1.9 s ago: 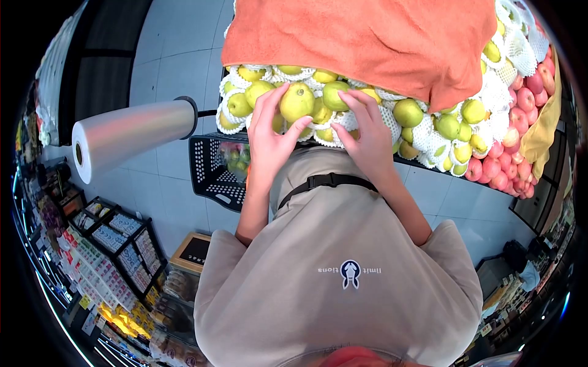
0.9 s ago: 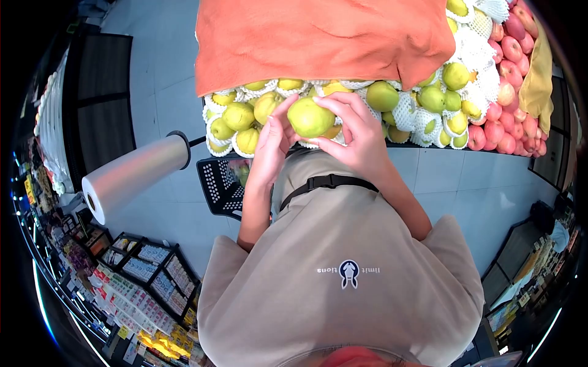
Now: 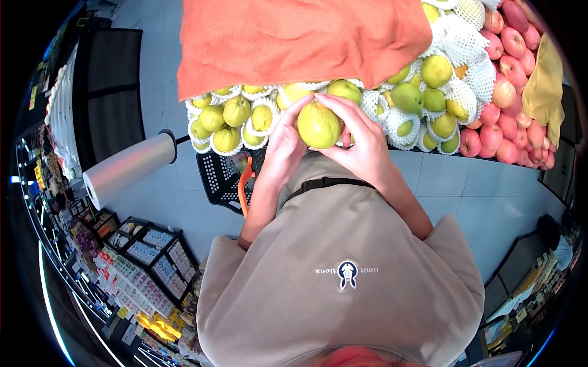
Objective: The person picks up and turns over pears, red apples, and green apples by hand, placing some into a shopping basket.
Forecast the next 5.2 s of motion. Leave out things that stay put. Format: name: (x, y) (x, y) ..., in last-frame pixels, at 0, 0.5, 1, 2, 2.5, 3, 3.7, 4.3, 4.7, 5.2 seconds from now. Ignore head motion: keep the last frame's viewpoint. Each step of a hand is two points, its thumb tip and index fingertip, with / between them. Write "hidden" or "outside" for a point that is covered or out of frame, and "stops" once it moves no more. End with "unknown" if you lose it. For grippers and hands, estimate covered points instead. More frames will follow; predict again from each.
green pear: (319, 125) (310, 122) (303, 119) (269, 100) stops
round yellow blushed pear: (344, 93) (344, 93) (344, 93) (342, 96) (346, 102) (318, 134) (346, 117) (329, 104) (346, 97) (348, 94)
left hand: (297, 134)/(306, 98) (300, 125)/(296, 102) (266, 107)/(307, 101) (272, 114)/(263, 98) (272, 126)/(266, 108) (293, 123)/(328, 115) (322, 133)/(319, 84) (329, 124)/(326, 87) (341, 117)/(354, 96) (347, 120)/(351, 100)
right hand: (321, 148)/(321, 99) (322, 137)/(304, 101) (296, 146)/(306, 93) (329, 110)/(355, 89) (333, 118)/(362, 99) (313, 162)/(334, 125) (340, 140)/(363, 97) (332, 139)/(352, 107) (377, 144)/(387, 129) (392, 104)/(422, 88)

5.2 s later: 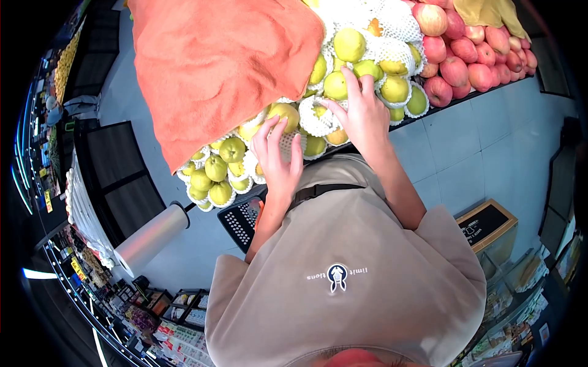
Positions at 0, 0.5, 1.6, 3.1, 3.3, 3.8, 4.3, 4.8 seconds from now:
bright green pear: (338, 85) (337, 94) (334, 103) (332, 82) stops
large yellow pear: (349, 45) (349, 45) (349, 45) (353, 46) (341, 100) (337, 107) (340, 108) (348, 88)
left hand: (294, 138)/(283, 120) (307, 131)/(302, 112) (334, 124)/(319, 100) (338, 113)/(314, 80) (307, 102)/(322, 88) (347, 121)/(320, 83) (319, 107)/(328, 87) (342, 124)/(325, 87)
right hand: (327, 102)/(345, 71) (338, 107)/(340, 75) (339, 123)/(328, 79) (353, 60)/(353, 22) (351, 121)/(341, 71) (338, 122)/(332, 80) (339, 119)/(339, 72) (349, 107)/(354, 64)

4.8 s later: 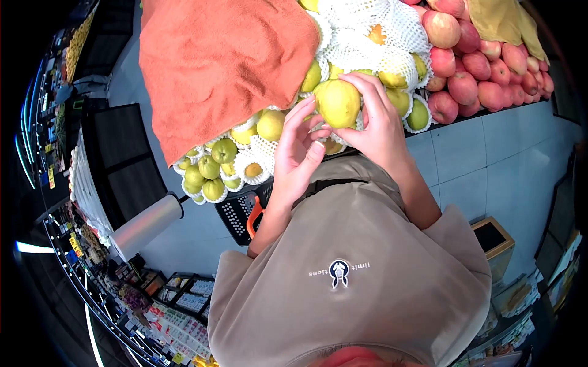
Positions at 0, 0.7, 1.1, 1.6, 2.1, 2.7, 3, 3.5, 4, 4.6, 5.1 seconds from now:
large yellow pear: (338, 104) (346, 52) (345, 53) (345, 53) (345, 53) hidden hidden hidden hidden hidden hidden
black shopping basket with orange handle: (243, 213) (243, 213) (243, 213) (243, 213) (239, 230) (223, 232) (209, 228) (184, 212) (163, 189) (148, 150) (145, 115)
left hand: (324, 144)/(312, 102) (329, 152)/(328, 131) (286, 176)/(281, 160) (254, 241)/(236, 242) (269, 240)/(266, 239) (247, 248)/(246, 247) (232, 246)/(232, 245) (200, 236)/(200, 235) (171, 214)/(171, 213) (152, 177)/(152, 175) (141, 145)/(141, 144)
right hand: (337, 123)/(344, 79) (354, 80)/(354, 47) (292, 164)/(285, 159) (258, 240)/(249, 240) (260, 240)/(257, 238) (250, 243)/(250, 240) (233, 244)/(234, 240) (202, 238)/(204, 234) (174, 218)/(176, 214) (151, 181)/(153, 176) (139, 149)/(140, 145)

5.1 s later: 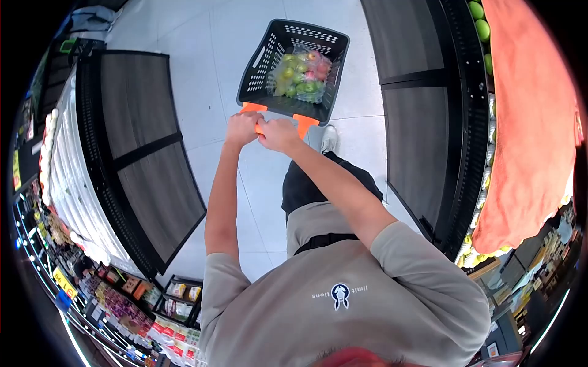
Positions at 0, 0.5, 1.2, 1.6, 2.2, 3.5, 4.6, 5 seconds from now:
black shopping basket with orange handle: (295, 72) outside outside outside outside hidden hidden hidden
left hand: (257, 127)/(259, 125) (297, 39)/(299, 35) outside outside outside outside unknown
right hand: (263, 137)/(265, 129) (303, 44)/(306, 39) outside outside outside outside unknown

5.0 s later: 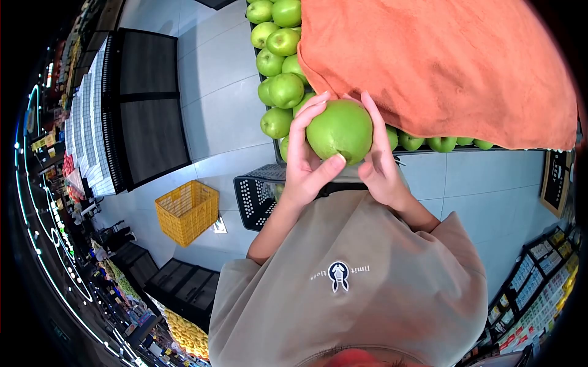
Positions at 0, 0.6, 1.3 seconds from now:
large green apple: (339, 132) (358, 127) (347, 132)
left hand: (342, 158)/(318, 98) (363, 153)/(335, 90) (348, 171)/(313, 97)
right hand: (360, 172)/(362, 96) (392, 126)/(362, 92) (396, 147)/(355, 85)

